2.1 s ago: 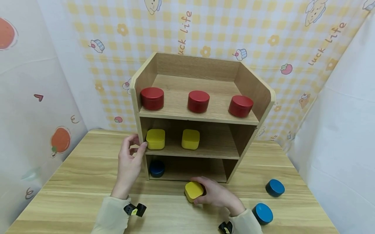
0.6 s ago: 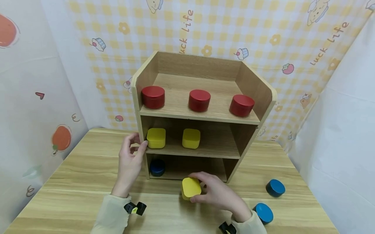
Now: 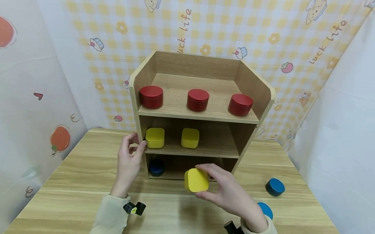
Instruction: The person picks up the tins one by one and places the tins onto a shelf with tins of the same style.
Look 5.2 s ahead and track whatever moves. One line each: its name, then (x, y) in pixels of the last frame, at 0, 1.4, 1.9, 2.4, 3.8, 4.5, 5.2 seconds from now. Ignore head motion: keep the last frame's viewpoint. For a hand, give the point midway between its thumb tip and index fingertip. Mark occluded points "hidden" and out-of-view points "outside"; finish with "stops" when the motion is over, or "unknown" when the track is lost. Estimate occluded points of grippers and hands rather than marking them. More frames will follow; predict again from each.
yellow square tin: (196, 181) (221, 147) (221, 144) (222, 143) stops
right hand: (193, 182) (219, 148) (222, 146) (222, 145) (222, 145) (223, 151) (247, 174)

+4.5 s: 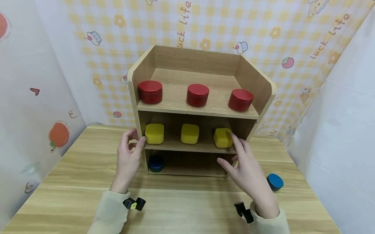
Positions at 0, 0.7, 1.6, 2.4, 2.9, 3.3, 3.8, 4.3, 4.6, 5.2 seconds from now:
blue round tin: (265, 206) (265, 206) (261, 208) (260, 206) (245, 202) (225, 195) (204, 180) (194, 168) (190, 163) (188, 159)
right hand: (223, 147) (246, 170) (259, 207) (254, 209) (240, 205) (220, 199) (198, 181) (187, 170) (183, 163) (184, 157)

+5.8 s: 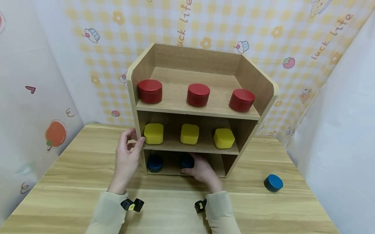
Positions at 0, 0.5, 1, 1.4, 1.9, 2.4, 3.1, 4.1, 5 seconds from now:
right hand: (183, 161) (182, 162) (180, 163) (181, 163) (189, 163) (199, 167) (229, 172) (264, 166) (277, 175)

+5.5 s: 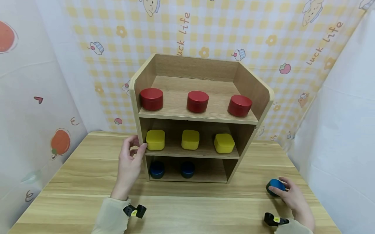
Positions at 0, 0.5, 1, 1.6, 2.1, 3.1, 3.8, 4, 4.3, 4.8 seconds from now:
blue round tin: (275, 188) (276, 187) (276, 187) (272, 184) (268, 180) (252, 175) (249, 177) (247, 180) (244, 181) (237, 184)
right hand: (274, 183) (272, 184) (273, 184) (269, 181) (265, 177) (248, 174) (243, 176) (241, 179) (238, 184) (230, 186)

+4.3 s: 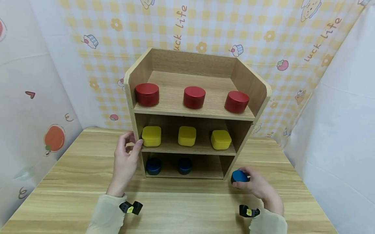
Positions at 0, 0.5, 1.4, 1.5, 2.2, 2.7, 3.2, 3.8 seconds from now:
blue round tin: (240, 178) (233, 180) (216, 170) (214, 169) (213, 166) stops
right hand: (234, 180) (226, 182) (210, 170) (209, 169) (209, 164) stops

